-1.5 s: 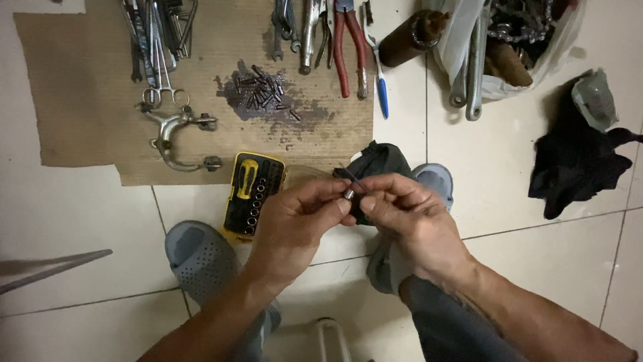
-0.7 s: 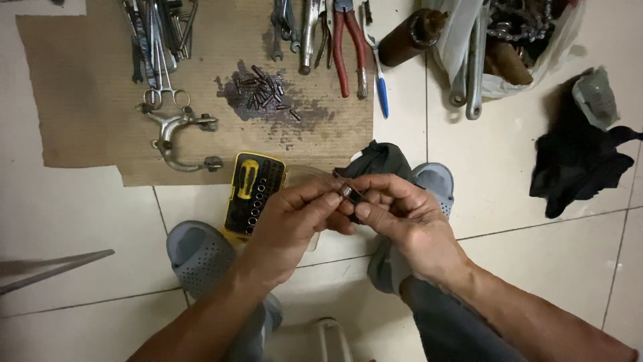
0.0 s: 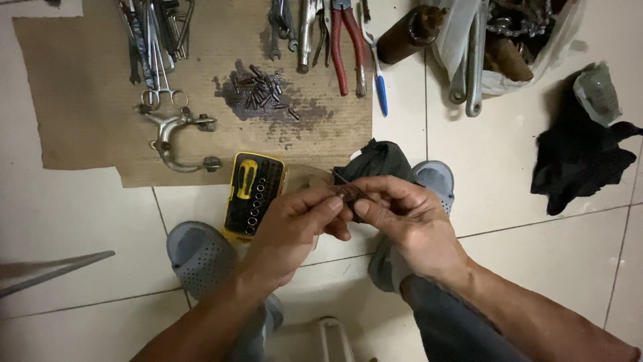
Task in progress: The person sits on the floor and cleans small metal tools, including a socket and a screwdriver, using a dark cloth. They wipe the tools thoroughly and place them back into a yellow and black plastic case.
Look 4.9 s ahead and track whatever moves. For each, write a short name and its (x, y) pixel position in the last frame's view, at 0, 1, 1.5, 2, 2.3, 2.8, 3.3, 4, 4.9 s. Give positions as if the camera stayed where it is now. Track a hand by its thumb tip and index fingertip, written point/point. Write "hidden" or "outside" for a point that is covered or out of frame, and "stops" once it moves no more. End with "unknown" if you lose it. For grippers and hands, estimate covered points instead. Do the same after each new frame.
small silver socket: (344, 196) (340, 185) (328, 177) hidden hidden hidden hidden hidden hidden
metal tweezers: (354, 188) (358, 129) stops
dark cleaning cloth: (378, 166) (378, 166) (361, 186) (356, 246) (363, 248) (359, 245) (371, 233) (363, 237) (379, 242)
left hand: (338, 201)/(350, 205) (333, 198)/(342, 179) (326, 188)/(325, 164) (325, 244)/(353, 218) (345, 234)/(355, 229) (339, 230)/(349, 203) (362, 242)/(367, 206) (359, 204)/(359, 206) (344, 200)/(350, 197)
right hand: (348, 202)/(340, 186) (366, 144)/(363, 124) (367, 198)/(370, 195) (374, 251)/(365, 222) (379, 231)/(373, 215) (380, 233)/(381, 217) (400, 218)/(398, 200) (406, 221)/(405, 200) (410, 211)/(406, 193)

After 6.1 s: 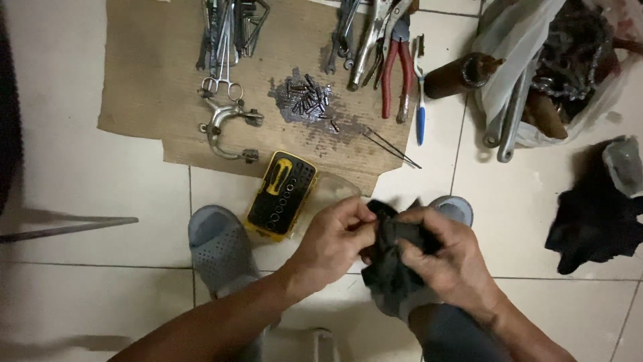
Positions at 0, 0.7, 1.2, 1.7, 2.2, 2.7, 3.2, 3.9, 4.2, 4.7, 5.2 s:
small silver socket: hidden hidden (374, 199) (379, 208) (384, 218) (388, 214) (385, 224) (328, 194) (302, 177) (292, 181) (289, 178)
dark cleaning cloth: (395, 253) (403, 288) (406, 225) (383, 239) (386, 250) (399, 214) (411, 209) stops
left hand: (377, 233)/(374, 231) (380, 244)/(384, 243) (361, 193)/(365, 198) (378, 211)/(379, 211) (376, 213)/(379, 210) (380, 220)/(380, 208) (374, 232)/(375, 218) (290, 200)/(259, 170) (296, 203)/(264, 171) (298, 201)/(268, 175) (299, 200)/(269, 173)
right hand: (402, 253)/(397, 233) (415, 252)/(409, 230) (425, 225)/(421, 204) (392, 222)/(385, 215) (395, 214)/(389, 214) (401, 232)/(398, 204) (390, 237)/(381, 223) (332, 198)/(332, 194) (306, 181)/(303, 174) (294, 180)/(291, 177) (294, 177)/(290, 175)

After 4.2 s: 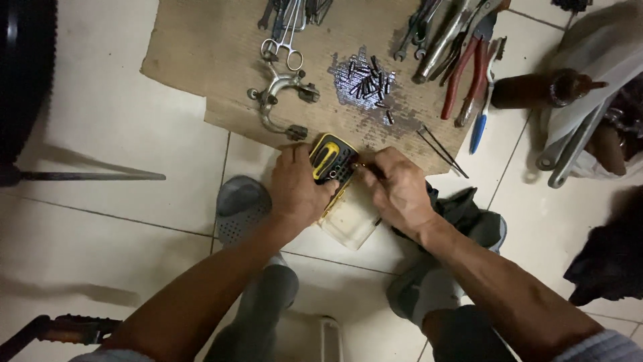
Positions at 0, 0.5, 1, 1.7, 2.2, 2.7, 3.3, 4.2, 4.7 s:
small silver socket: (360, 166) (345, 167) (343, 163) hidden hidden hidden hidden hidden hidden
yellow and black tool case: (323, 175) (324, 179) (324, 179) (324, 181) (324, 182) (324, 191) (326, 197) (359, 168) (357, 170)
left hand: (336, 189)/(310, 150) (342, 188)/(314, 155) (344, 187)/(315, 153) (343, 187)/(314, 156) (344, 187)/(317, 159) (349, 188)/(328, 167) (363, 186)/(344, 175) (328, 174)/(322, 153) (330, 174)/(324, 157)
right hand: (364, 171)/(361, 162) (348, 167)/(345, 163) (349, 163)/(345, 161) (344, 163)/(347, 165) (347, 168)/(353, 169) (344, 174)/(346, 150) (344, 179)/(345, 158) (395, 179)/(398, 164) (392, 177)/(394, 167)

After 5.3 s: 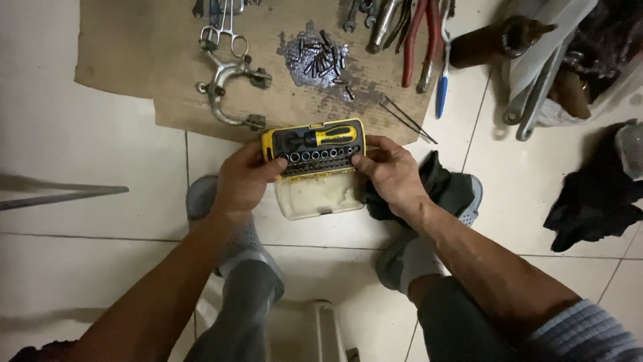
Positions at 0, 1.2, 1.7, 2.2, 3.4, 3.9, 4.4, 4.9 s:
dark cleaning cloth: (430, 191) (430, 191) (430, 191) (430, 191) (430, 191) (430, 191) (430, 191) (396, 187)
left hand: (288, 162)/(277, 148) (318, 163)/(316, 150) (317, 163)/(315, 151) (312, 163)/(311, 150) (317, 154)/(308, 156) (325, 153)/(319, 149) (322, 154)/(321, 146) (346, 188)/(345, 182)
right hand: (351, 160)/(358, 143) (351, 180)/(359, 169) (337, 166)/(339, 154) (332, 159)/(335, 151) (327, 151)/(333, 152) (438, 114)/(448, 111) (429, 109)/(442, 103) (407, 204)/(410, 189)

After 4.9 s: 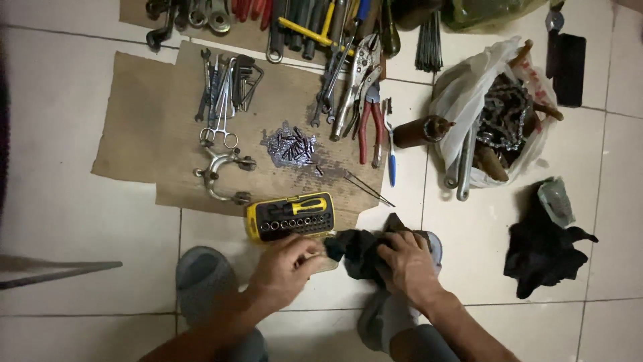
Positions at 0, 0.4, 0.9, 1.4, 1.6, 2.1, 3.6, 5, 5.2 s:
dark cleaning cloth: (367, 251) (368, 310) outside outside outside (350, 327) (349, 294) stops
yellow and black tool case: (290, 217) (290, 217) (290, 217) (290, 217) (290, 217) (327, 242) (316, 243) (320, 241) (322, 245)
left hand: (320, 259)/(320, 253) (376, 308)/(373, 306) (381, 357)/(356, 351) (341, 350)/(339, 332) (343, 343)/(341, 335) (316, 286)/(296, 239) (299, 263)/(296, 261) stops
right hand: (379, 266)/(380, 252) (394, 308)/(385, 302) (402, 359)/outside outside (374, 351)/(369, 349) (341, 257)/(344, 246) (352, 253)/(353, 249) (345, 262)/(341, 252) (325, 273)/(322, 273)

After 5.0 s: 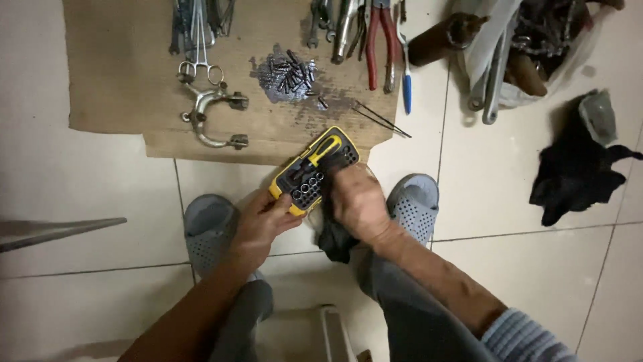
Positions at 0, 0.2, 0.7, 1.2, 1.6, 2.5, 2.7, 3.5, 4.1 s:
dark cleaning cloth: (336, 216) (332, 215) (332, 214) (333, 216) (332, 212) (333, 212) (326, 221) (310, 231) (315, 248)
yellow and black tool case: (314, 171) (317, 175) (316, 172) (315, 173) (316, 172) (315, 172) (316, 172) (295, 162) (295, 162)
left hand: (292, 193)/(292, 192) (291, 194)/(290, 193) (285, 192)/(288, 191) (287, 192)/(289, 189) (284, 192)/(289, 191) (285, 192)/(288, 192) (285, 186)/(287, 190) (268, 186)/(245, 178) (317, 222)/(296, 244)
right hand: (339, 189)/(334, 179) (318, 201)/(315, 201) (327, 203)/(317, 193) (333, 197)/(325, 183) (320, 203)/(310, 194) (325, 207)/(314, 200) (331, 224)/(321, 217) (325, 242)/(335, 242) (325, 240)/(317, 230)

